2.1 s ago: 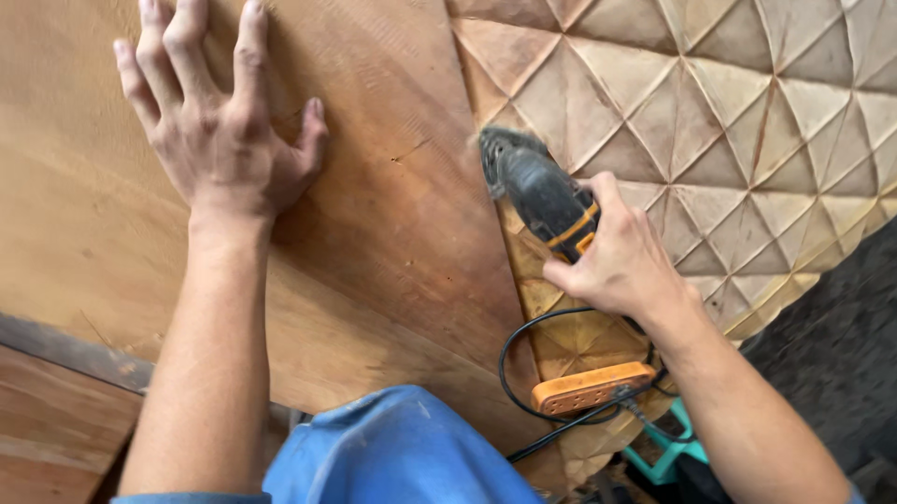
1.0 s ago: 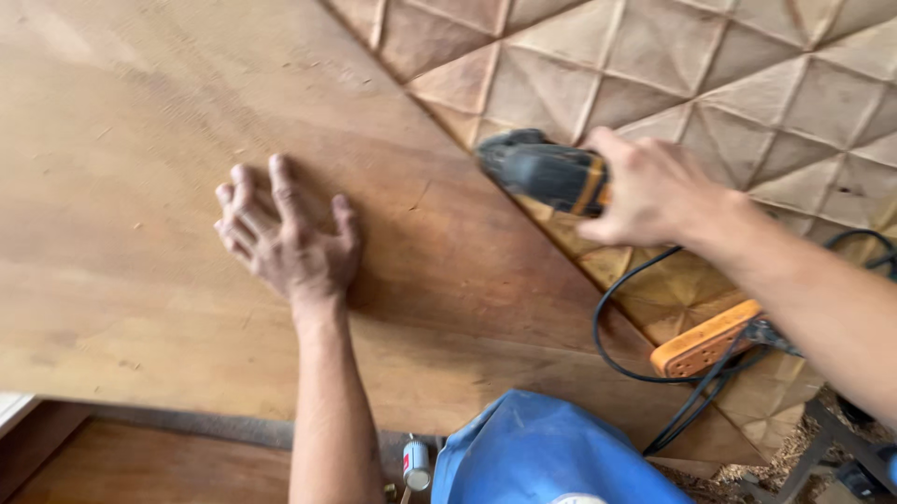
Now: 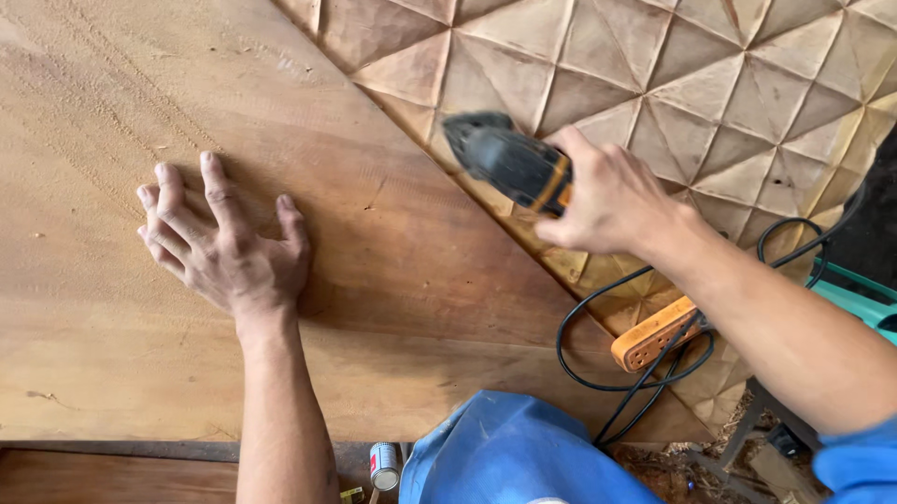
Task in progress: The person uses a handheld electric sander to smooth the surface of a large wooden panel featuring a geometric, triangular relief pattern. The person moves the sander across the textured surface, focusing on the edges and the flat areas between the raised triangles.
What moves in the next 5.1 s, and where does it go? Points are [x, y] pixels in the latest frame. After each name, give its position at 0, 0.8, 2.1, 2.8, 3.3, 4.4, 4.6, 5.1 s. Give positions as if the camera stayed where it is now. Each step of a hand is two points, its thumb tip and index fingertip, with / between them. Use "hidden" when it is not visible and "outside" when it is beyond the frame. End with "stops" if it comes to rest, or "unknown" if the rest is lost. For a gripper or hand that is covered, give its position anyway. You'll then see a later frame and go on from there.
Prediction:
orange and black electric sander: [533, 174] [522, 174] [561, 188] [677, 384] outside [464, 144] [438, 105] [463, 143]
left hand: [274, 195]/[202, 152] [275, 203]/[206, 158] [274, 207]/[207, 161] [280, 192]/[203, 143] [456, 228]/[453, 166] [250, 98]/[177, 20] [249, 94]/[176, 19] [249, 95]/[184, 24]
right hand: [553, 221]/[561, 160] [547, 219]/[550, 162] [565, 228]/[554, 161] [703, 399]/[650, 323] outside/[558, 472] [503, 190]/[465, 72] [491, 161]/[453, 47] [511, 193]/[471, 73]

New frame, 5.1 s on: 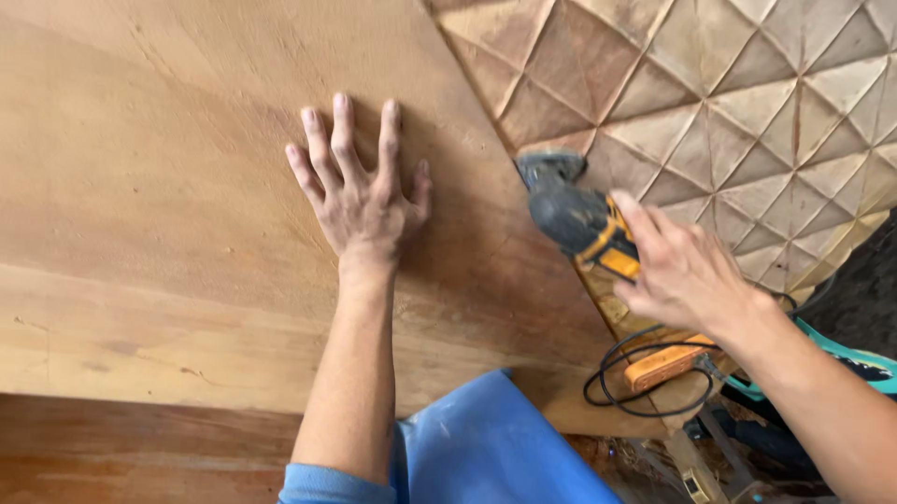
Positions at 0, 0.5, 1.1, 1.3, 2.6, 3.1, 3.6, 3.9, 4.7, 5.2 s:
orange and black electric sander: [591, 234] [590, 238] [577, 207] [637, 180] [595, 246] [600, 251] [609, 247] [610, 251] [605, 272] [599, 271]
right hand: [621, 282]/[615, 186] [620, 284]/[621, 194] [599, 243]/[614, 168] [631, 242]/[664, 158] [627, 294]/[625, 204] [624, 297]/[626, 208] [630, 297]/[633, 208] [634, 300]/[639, 211] [627, 322]/[639, 232] [619, 324]/[635, 228]

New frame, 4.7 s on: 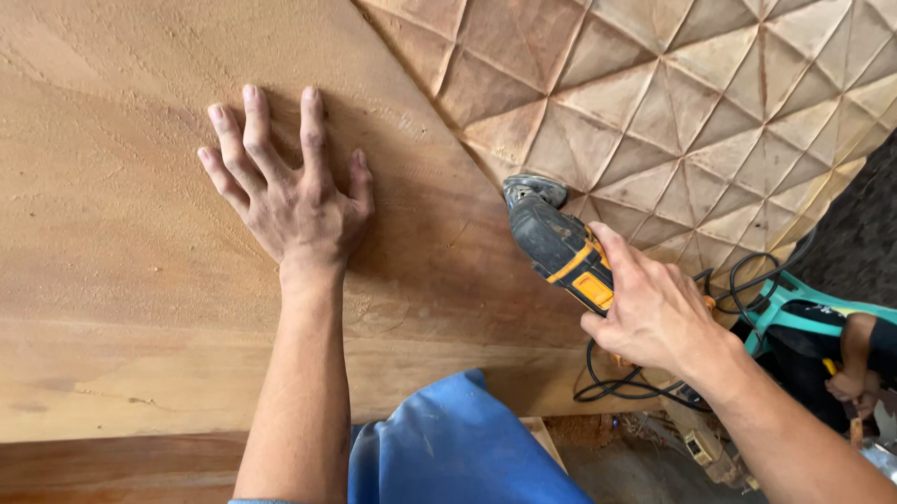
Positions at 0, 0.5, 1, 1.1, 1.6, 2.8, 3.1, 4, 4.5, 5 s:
orange and black electric sander: [572, 259] [564, 259] [541, 211] [539, 214] [546, 197] outside outside [867, 478] outside outside
left hand: [352, 149]/[309, 83] [352, 151]/[309, 87] [355, 153]/[312, 87] [355, 151]/[310, 84] [352, 150]/[310, 82] [447, 401]/[436, 380] [497, 425]/[474, 409] [556, 369]/[509, 366] [635, 387]/[603, 399] [714, 349]/[690, 368]
right hand: [598, 310]/[603, 214] [590, 313]/[598, 210] [584, 262]/[574, 164] [589, 270]/[575, 173] [577, 258]/[587, 158] outside outside [864, 501]/[862, 447] outside outside

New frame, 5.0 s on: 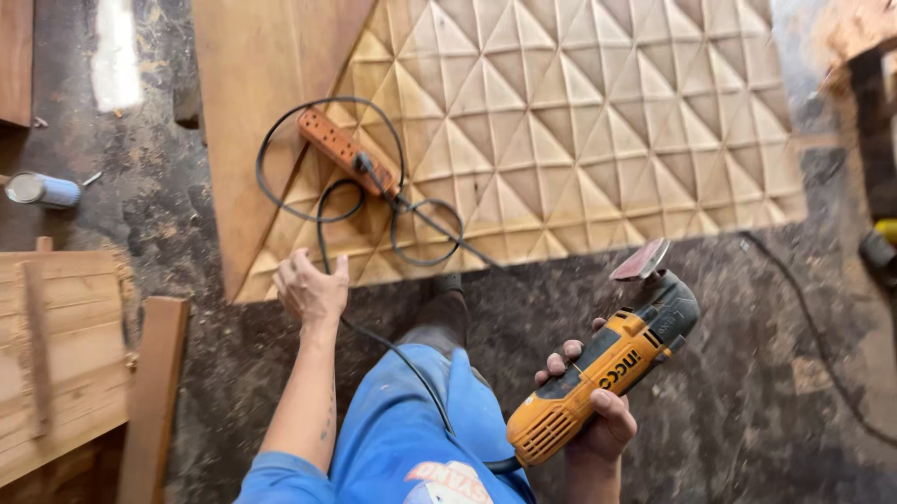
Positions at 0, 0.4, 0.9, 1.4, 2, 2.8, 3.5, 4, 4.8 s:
orange and black electric sander: [610, 367] [715, 193] [651, 27] outside outside outside outside outside outside
orange power strip: [348, 154] [348, 154] [350, 103] [342, 150] stops
black power cord: [320, 224] [328, 223] [444, 143] [450, 47] [434, 34] [437, 39] [431, 38] [432, 42] [439, 43]
left hand: [340, 256]/[303, 250] [334, 249]/[322, 249] [397, 102]/[395, 90] [393, 21]/[384, 18] [389, 25]/[382, 27] stops
right hand: [602, 395]/[601, 322] [708, 212]/[693, 174] [640, 50]/[638, 29] outside outside outside outside outside outside

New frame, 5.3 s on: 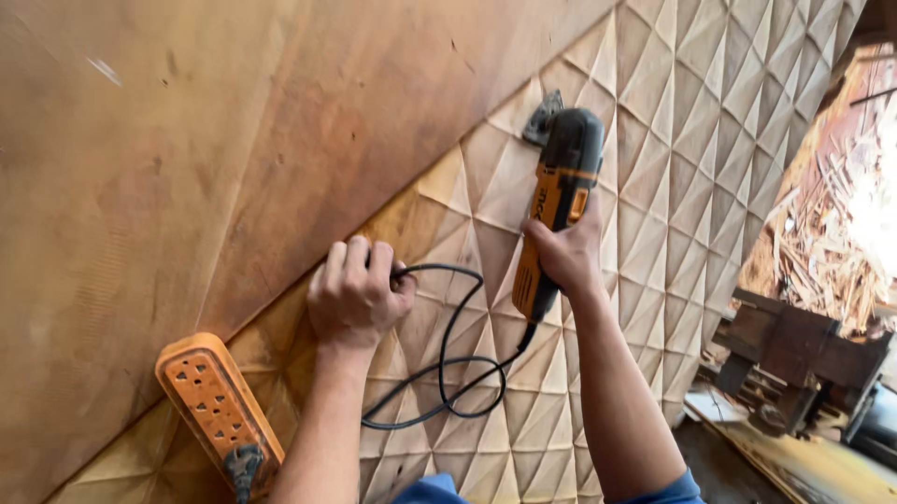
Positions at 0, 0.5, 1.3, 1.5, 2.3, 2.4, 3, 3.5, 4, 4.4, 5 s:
orange and black electric sander: [561, 199] [579, 184] [560, 182] [558, 193] [565, 191] [568, 183] [604, 154] [603, 180] [595, 168] [621, 165] [612, 156]
black power cord: [443, 364] [444, 363] [446, 364] [447, 367] [447, 369] [446, 370] [444, 349] [452, 347] [447, 357] [446, 357] [442, 352]
left hand: [394, 258]/[383, 261] [393, 265]/[382, 268] [393, 269]/[383, 272] [394, 267]/[384, 270] [396, 268]/[383, 273] [395, 269]/[383, 273] [396, 264]/[380, 269] [407, 264]/[386, 271] [406, 278]/[383, 271] stops
right hand: [530, 212]/[564, 176] [549, 221]/[589, 183] [522, 215]/[563, 187] [521, 215]/[564, 185] [532, 220]/[571, 189] [541, 221]/[579, 183] [586, 211]/[613, 153] [600, 227]/[626, 175] [601, 221]/[626, 169] [617, 220]/[641, 165] [614, 204]/[633, 146]

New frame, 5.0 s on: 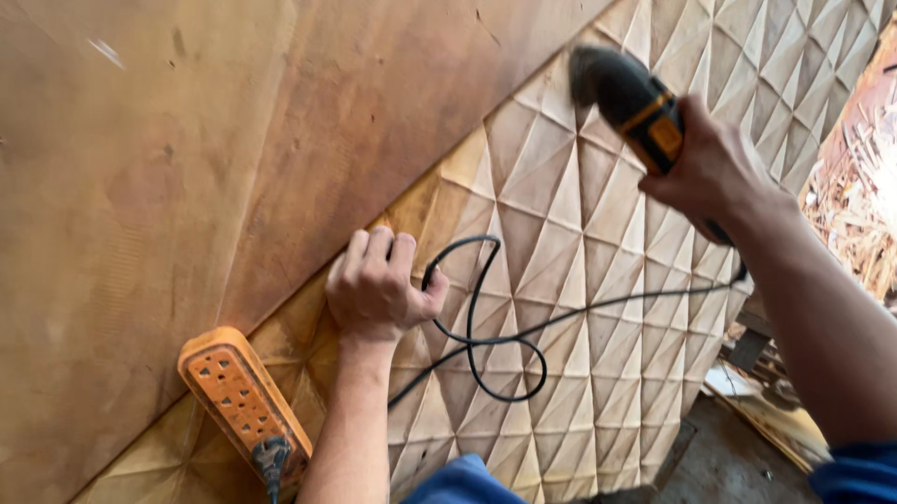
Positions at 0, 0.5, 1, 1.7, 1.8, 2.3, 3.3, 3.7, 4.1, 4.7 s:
orange and black electric sander: [650, 126] [639, 127] [655, 127] [666, 127] [665, 111] [668, 108] [678, 137] [677, 127] [675, 118] [655, 149]
right hand: [651, 180]/[674, 115] [648, 178]/[673, 115] [636, 187]/[670, 132] [644, 164]/[674, 101] [643, 163]/[675, 100] [642, 168]/[679, 110] [652, 176]/[682, 124] [652, 169]/[682, 114] [651, 167]/[680, 116] [627, 179]/[662, 120]

